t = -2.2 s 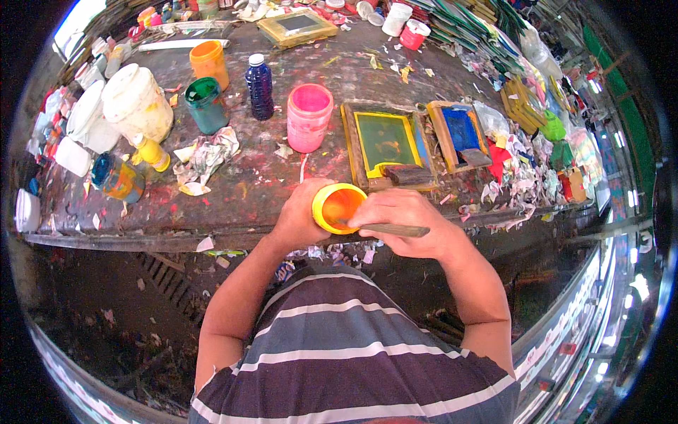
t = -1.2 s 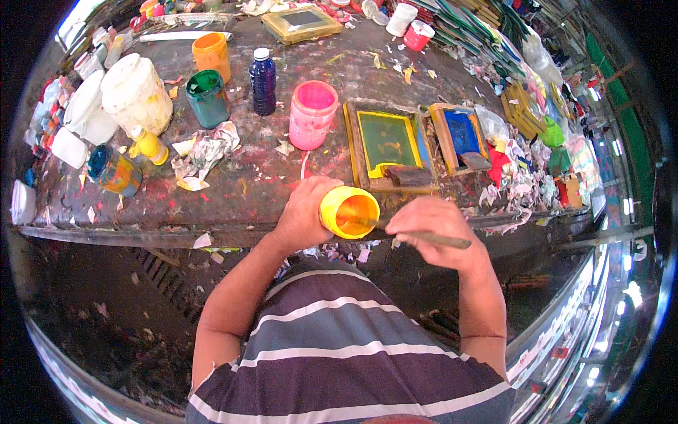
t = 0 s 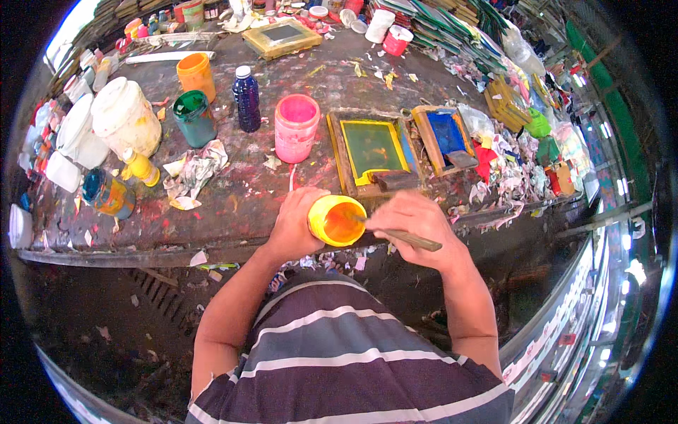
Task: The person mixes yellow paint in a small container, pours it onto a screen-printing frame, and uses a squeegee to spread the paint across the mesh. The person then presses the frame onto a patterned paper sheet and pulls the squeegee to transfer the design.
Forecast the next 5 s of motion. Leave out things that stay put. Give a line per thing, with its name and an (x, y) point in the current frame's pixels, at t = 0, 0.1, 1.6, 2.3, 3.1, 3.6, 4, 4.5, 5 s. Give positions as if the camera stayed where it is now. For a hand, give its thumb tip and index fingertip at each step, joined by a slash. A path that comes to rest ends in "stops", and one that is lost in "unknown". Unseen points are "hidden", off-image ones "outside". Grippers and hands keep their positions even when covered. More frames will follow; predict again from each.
yellow paint jar: (336, 219) (335, 219) (333, 216) (327, 216) (295, 186) (274, 183) (280, 179) (291, 174) (291, 174)
long stirring stick: (388, 231) (385, 230) (391, 240) (431, 228) (337, 141) (278, 118) (269, 119) (283, 116) (283, 116)
wooden squeegee with yellow paint: (393, 180) (393, 180) (393, 180) (393, 180) (393, 180) (391, 170) (400, 147) (381, 159) (365, 165)
left hand: (330, 229)/(327, 194) (330, 228)/(326, 193) (331, 229)/(327, 191) (328, 230)/(320, 193) (308, 209)/(282, 175) (296, 202)/(251, 178) (295, 200)/(248, 189) (350, 208)/(335, 188) (347, 204)/(333, 183)
right hand: (371, 235)/(365, 224) (370, 237)/(363, 227) (380, 240)/(370, 231) (474, 228)/(464, 220) (404, 203)/(404, 180) (394, 182)/(385, 171) (401, 153)/(391, 140) (380, 156)/(374, 145) (360, 164)/(351, 156)

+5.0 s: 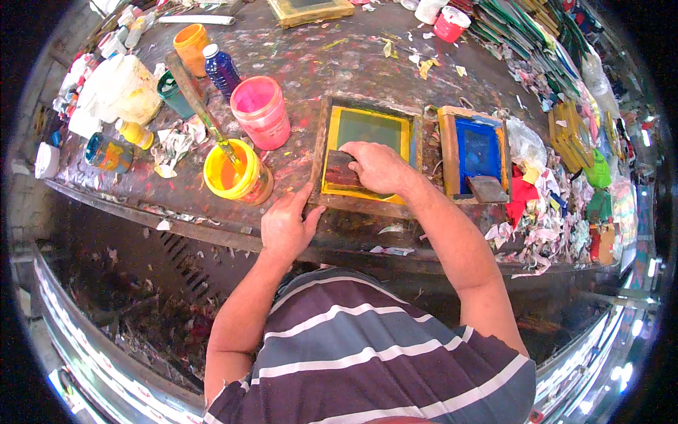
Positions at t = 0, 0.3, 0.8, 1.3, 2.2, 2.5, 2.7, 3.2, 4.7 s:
yellow paint jar: (237, 173) (237, 173) (237, 173) (244, 169) (254, 169) (251, 170) (250, 170) (251, 168) (256, 214)
long stirring stick: (206, 114) (206, 114) (206, 114) (207, 108) (211, 116) (205, 115) (206, 118) (213, 114) (78, 261)
wooden squeegee with yellow paint: (345, 173) (363, 167) (342, 115) (263, 149) (314, 160) (390, 137) (444, 133) (429, 134) (343, 113)
left hand: (320, 210)/(308, 184) (320, 208)/(309, 183) (247, 220)/(233, 209) (276, 197)/(250, 141) (290, 194)/(251, 144) (285, 195)/(250, 148) (281, 195)/(247, 148) (280, 199)/(248, 150) (287, 237)/(279, 185)
right hand: (351, 167)/(345, 155) (357, 152)/(351, 144) (353, 82)/(346, 70) (283, 161)/(286, 132) (333, 176)/(321, 146) (413, 155)/(414, 124) (454, 139)/(466, 115) (435, 127)/(444, 110) (244, 247)/(240, 236)

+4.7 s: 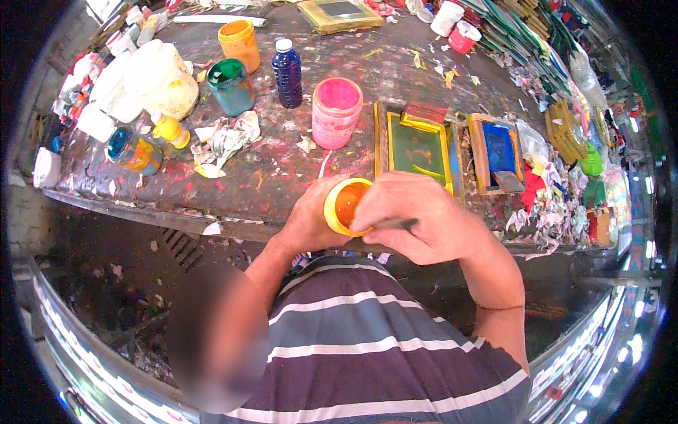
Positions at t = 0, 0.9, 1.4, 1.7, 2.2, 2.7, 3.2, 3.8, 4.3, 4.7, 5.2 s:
yellow paint jar: (345, 207) (357, 208) (357, 209) (357, 210) (356, 209) (356, 208) (357, 209) (356, 209) (353, 210) (356, 210) (346, 192)
long stirring stick: (388, 224) (393, 205) (406, 215) (403, 212) (390, 232) (395, 213) (409, 214) (405, 213) (392, 228) (403, 215) (393, 255)
left hand: (358, 231)/(352, 181) (358, 231)/(358, 183) (359, 233)/(357, 182) (358, 234)/(358, 184) (358, 233)/(357, 183) (358, 232)/(358, 183) (359, 233)/(359, 186) (358, 234)/(358, 184) (357, 234)/(358, 185) (358, 234)/(358, 185) (347, 204)/(332, 157)
right hand: (368, 232)/(365, 222) (396, 214)/(391, 207) (393, 230)/(388, 221) (390, 227)/(387, 220) (387, 236)/(383, 228) (396, 221)/(386, 213) (393, 226)/(386, 219) (389, 227)/(383, 217) (384, 231)/(377, 223) (383, 232)/(379, 223) (384, 258)/(377, 244)

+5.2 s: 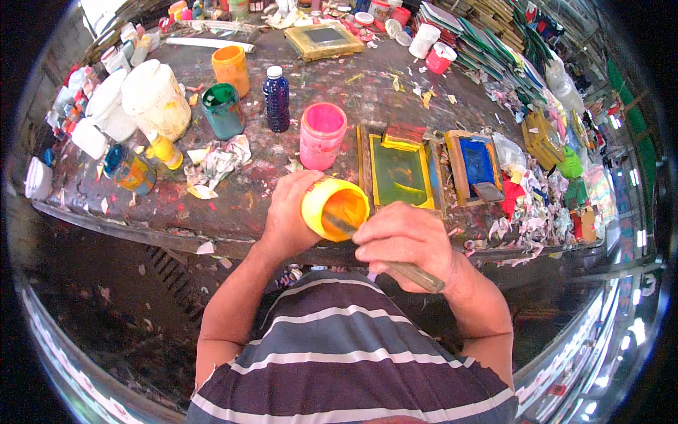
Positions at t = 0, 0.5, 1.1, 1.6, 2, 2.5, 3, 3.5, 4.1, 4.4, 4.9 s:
yellow paint jar: (334, 209) (322, 208) (313, 216) (290, 218) (288, 222) (286, 223) (303, 210) (332, 214) (324, 207) (323, 206) (346, 202)
long stirring stick: (381, 254) (395, 227) (377, 233) (332, 265) (324, 260) (318, 279) (377, 229) (409, 241) (426, 210) (438, 212) (446, 233)
left hand: (335, 222)/(319, 176) (325, 221)/(310, 177) (315, 228)/(300, 186) (298, 233)/(280, 187) (293, 236)/(276, 189) (293, 235)/(277, 190) (308, 216)/(285, 178) (326, 216)/(318, 183) (329, 216)/(304, 181) (328, 214)/(305, 180) (329, 205)/(343, 171)
right hand: (373, 264)/(366, 251) (373, 248)/(369, 239) (357, 249)/(354, 240) (322, 269)/(317, 261) (307, 273)/(299, 266) (309, 293)/(297, 285) (383, 226)/(380, 223) (405, 238)/(405, 233) (489, 204)/(481, 202) (503, 213)/(497, 207) (460, 245)/(459, 237)

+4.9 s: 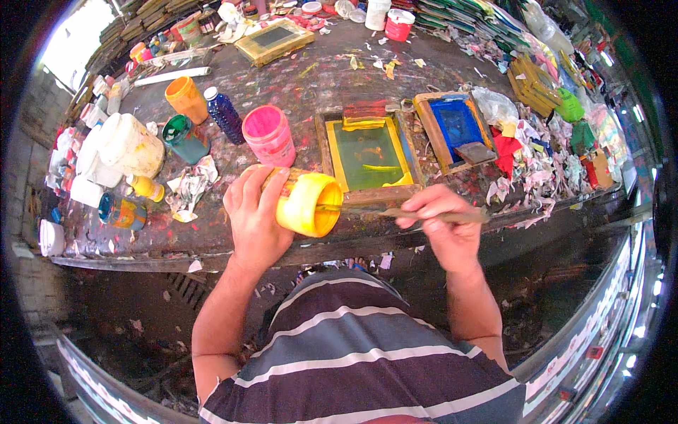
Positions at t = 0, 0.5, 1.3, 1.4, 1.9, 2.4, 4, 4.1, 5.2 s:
yellow paint jar: (299, 199) (344, 151) (376, 143) (379, 143) (390, 136) (363, 142) (365, 153) (363, 153) (338, 156)
long stirring stick: (400, 213) (477, 177) (489, 170) (489, 169) (485, 165) (471, 165) (506, 190) (506, 190) (506, 179)
left hand: (287, 205)/(284, 170) (321, 162)/(352, 122) (353, 146)/(387, 123) (357, 144)/(391, 124) (368, 140)/(402, 119) (341, 148)/(375, 122) (349, 152)/(375, 132) (346, 155)/(372, 133) (321, 161)/(347, 136)
right hand: (421, 224)/(418, 215) (462, 187)/(454, 178) (460, 179)/(458, 169) (462, 180)/(460, 169) (468, 179)/(464, 169) (457, 180)/(453, 169) (497, 202)/(490, 196) (498, 203)/(492, 198) (473, 196)/(474, 192)

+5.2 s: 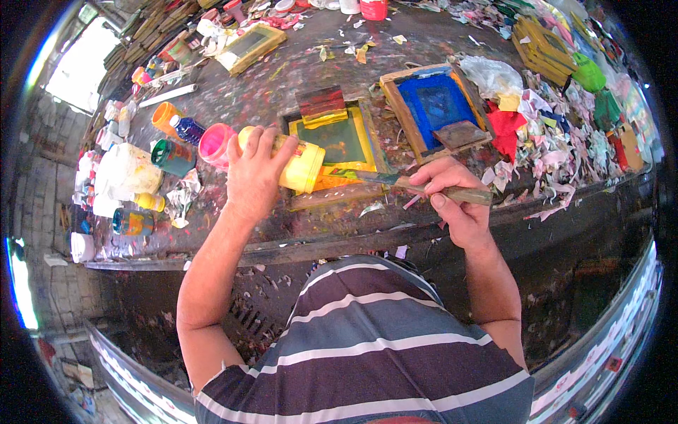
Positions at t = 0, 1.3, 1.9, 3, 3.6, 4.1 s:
yellow paint jar: (285, 160) (288, 164) (207, 208) (198, 194) (198, 194) hidden
long stirring stick: (405, 183) (436, 162) (190, 220) (168, 183) (168, 183) hidden
wooden squeegee with yellow paint: (322, 107) (322, 107) (325, 108) (340, 187) (362, 226) (458, 280)
yellow screen-printing frame: (334, 152) (334, 152) (334, 152) (335, 152) (358, 142) (515, 250)
left hand: (274, 166)/(292, 138) (285, 180)/(266, 146) (237, 214)/(216, 199) (301, 179)/(291, 155) (299, 187)/(281, 153) (464, 243)/(474, 192)
right hand: (424, 195)/(422, 190) (494, 180)/(484, 170) (343, 115)/(328, 96) (352, 188)/(338, 178) (480, 210)/(485, 184) (531, 293)/(540, 275)

